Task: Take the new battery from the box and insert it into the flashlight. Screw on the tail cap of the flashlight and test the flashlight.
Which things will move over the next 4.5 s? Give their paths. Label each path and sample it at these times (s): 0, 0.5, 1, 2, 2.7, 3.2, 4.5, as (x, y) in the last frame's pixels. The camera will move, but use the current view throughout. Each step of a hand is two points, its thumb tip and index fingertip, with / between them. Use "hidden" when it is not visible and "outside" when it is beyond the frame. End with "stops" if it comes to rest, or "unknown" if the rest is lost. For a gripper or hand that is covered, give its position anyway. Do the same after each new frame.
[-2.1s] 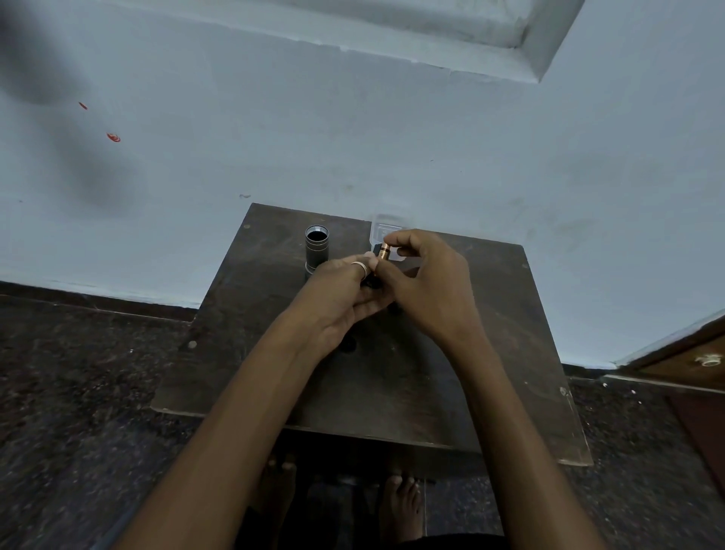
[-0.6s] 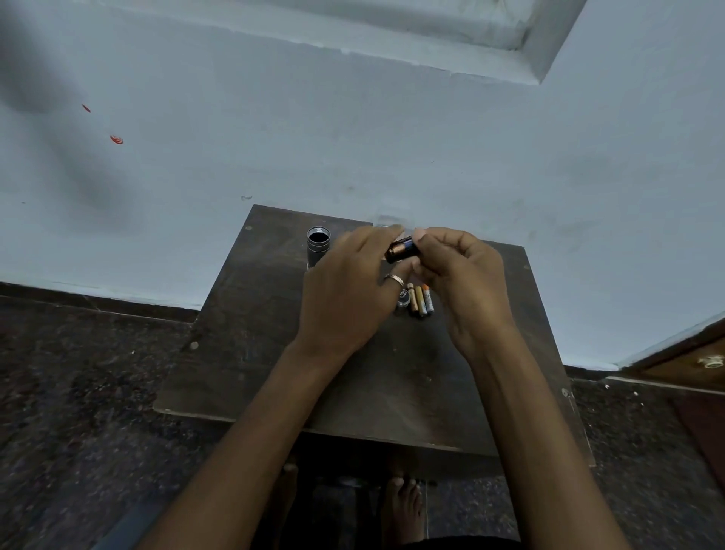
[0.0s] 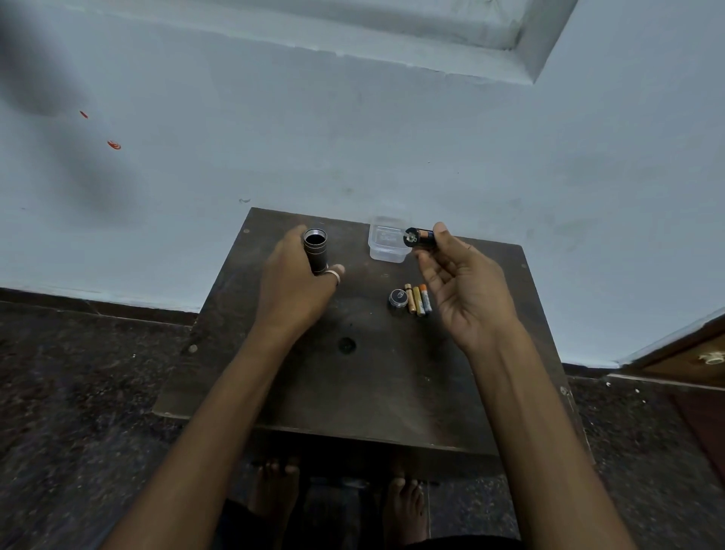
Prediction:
silver flashlight: (316, 255) (338, 250) (353, 261) (352, 257) (348, 256) (350, 256) (355, 266)
black battery holder: (421, 239) (418, 243) (397, 248) hidden hidden hidden hidden
copper and black new battery: (426, 235) (424, 240) (397, 246) hidden hidden hidden hidden
flashlight tail cap: (398, 299) (398, 299) (398, 299) (398, 299) (397, 283) (405, 241) (386, 260)
left hand: (340, 266)/(317, 242) (346, 260)/(348, 233) (363, 269)/(372, 235) (361, 266)/(363, 241) (359, 265)/(359, 239) (359, 266)/(361, 239) (358, 278)/(369, 242)
right hand: (436, 228)/(431, 235) (427, 236)/(424, 241) (415, 236)/(415, 248) (414, 235)/(411, 247) (392, 291)/(395, 275) (402, 254)/(413, 231) (388, 267)/(386, 248)

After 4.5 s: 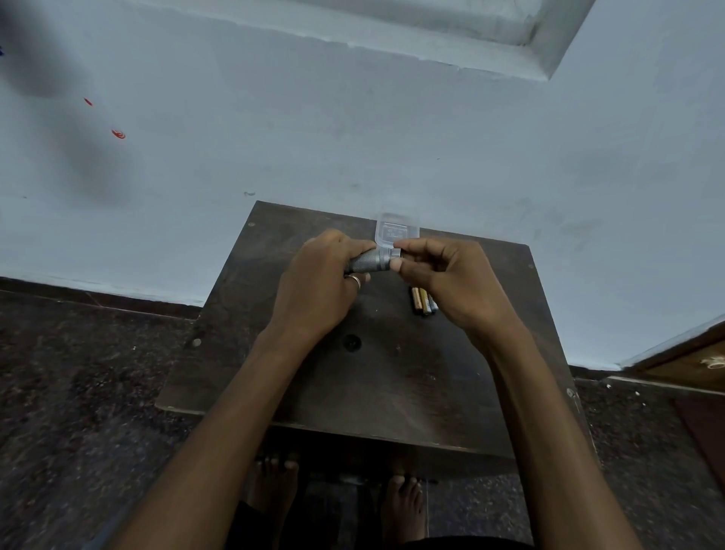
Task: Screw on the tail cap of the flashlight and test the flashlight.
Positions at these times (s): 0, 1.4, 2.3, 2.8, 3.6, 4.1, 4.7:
right hand: (395, 264)/(394, 245) (402, 272)/(402, 247) (403, 273)/(402, 255) (408, 238)/(405, 286) (404, 246)/(401, 281) (398, 251)/(393, 285) (400, 249)/(395, 285)

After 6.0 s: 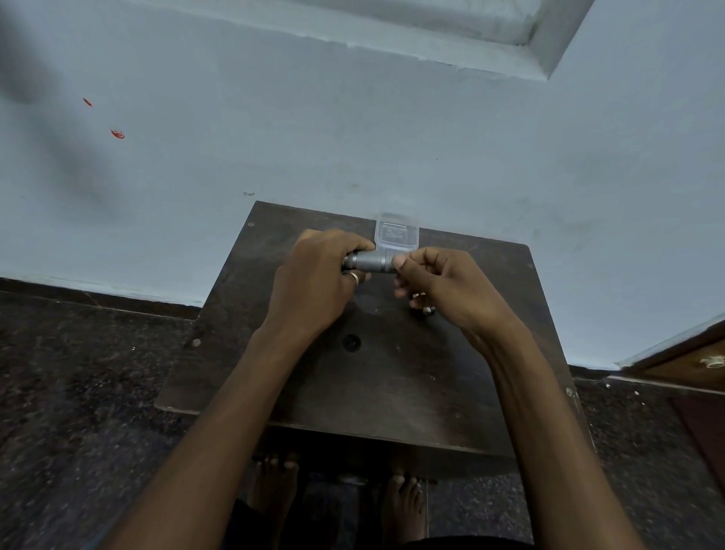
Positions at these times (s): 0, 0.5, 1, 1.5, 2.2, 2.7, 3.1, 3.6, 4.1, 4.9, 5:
silver flashlight: (361, 261) (362, 261) (364, 259) (364, 252) (394, 240) (414, 232) (421, 229) (419, 224) (427, 220) (416, 228) (418, 225)
flashlight tail cap: (397, 262) (396, 261) (399, 261) (407, 247) (436, 231) (459, 224) (465, 218) (465, 212) (473, 212) (460, 215) (464, 214)
left hand: (365, 273)/(372, 245) (365, 272)/(372, 245) (368, 269)/(374, 244) (375, 268)/(370, 236) (384, 249)/(366, 224) (272, 177)/(325, 202) (245, 178)/(316, 201) (248, 179)/(322, 202) (255, 178)/(328, 204) (259, 179)/(324, 208) (258, 180)/(322, 207)
right hand: (396, 257)/(393, 272) (396, 247)/(391, 265) (397, 240)/(392, 281) (397, 238)/(398, 240) (417, 220)/(432, 229) (442, 216)/(452, 224) (449, 211)/(458, 217) (448, 207)/(456, 213) (457, 206)/(459, 214) (443, 210)/(449, 216) (448, 209)/(456, 209)

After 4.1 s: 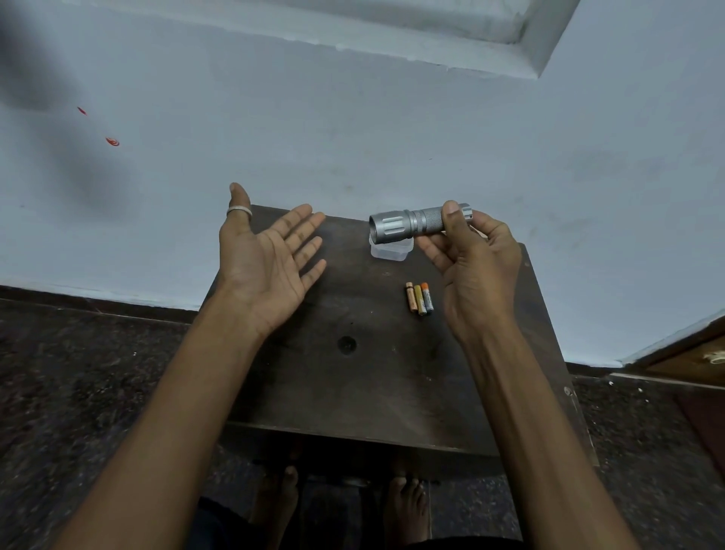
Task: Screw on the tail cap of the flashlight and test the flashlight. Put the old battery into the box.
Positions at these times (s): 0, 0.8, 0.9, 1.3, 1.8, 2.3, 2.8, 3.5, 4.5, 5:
silver flashlight: (420, 221) (409, 229) (411, 226) (433, 206) (427, 209) (421, 234) (418, 227) (419, 224) (382, 247) (351, 236)
flashlight tail cap: (466, 212) (453, 215) (456, 214) (473, 220) (468, 216) (452, 207) (462, 219) (464, 213) (404, 218) (359, 213)
left hand: (246, 183)/(321, 207) (250, 184)/(318, 211) (249, 184)/(315, 210) (242, 187)/(307, 210) (234, 187)/(300, 209) (235, 185)/(303, 208) (239, 185)/(310, 202) (222, 175)/(306, 191) (380, 283)/(383, 254) (332, 278)/(343, 244)
right hand: (449, 206)/(452, 215) (435, 211)/(442, 216) (440, 210)/(449, 209) (444, 210)/(466, 216) (435, 212)/(461, 213) (431, 214)/(454, 195) (448, 207)/(452, 217) (450, 206)/(456, 214) (392, 222)/(412, 217) (333, 255)/(336, 252)

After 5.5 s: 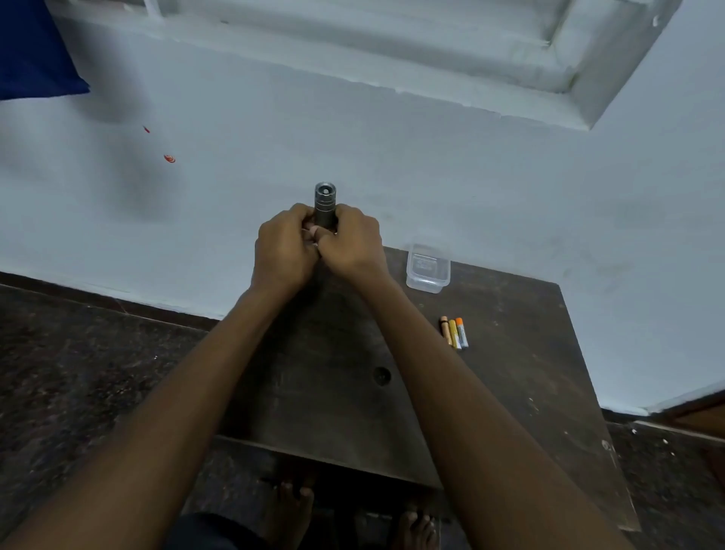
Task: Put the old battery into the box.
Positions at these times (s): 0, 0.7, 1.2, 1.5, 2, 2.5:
copper old battery: (445, 331) (448, 330) (449, 329) (446, 303) (440, 265) hidden
yellow old battery: (454, 333) (456, 332) (457, 331) (451, 321) (460, 272) (423, 267)
orange and silver old battery: (462, 332) (462, 332) (468, 328) (464, 322) (479, 275) (431, 259)
left hand: (313, 237)/(318, 225) (342, 270)/(330, 262) (439, 324)/(432, 318) (433, 314)/(424, 307) (423, 255)/(426, 245) (405, 244)/(402, 235)
right hand: (317, 227)/(325, 228) (382, 276)/(390, 286) (462, 334)/(464, 336) (461, 325)/(467, 326) (478, 280)/(472, 284) (438, 261)/(433, 249)

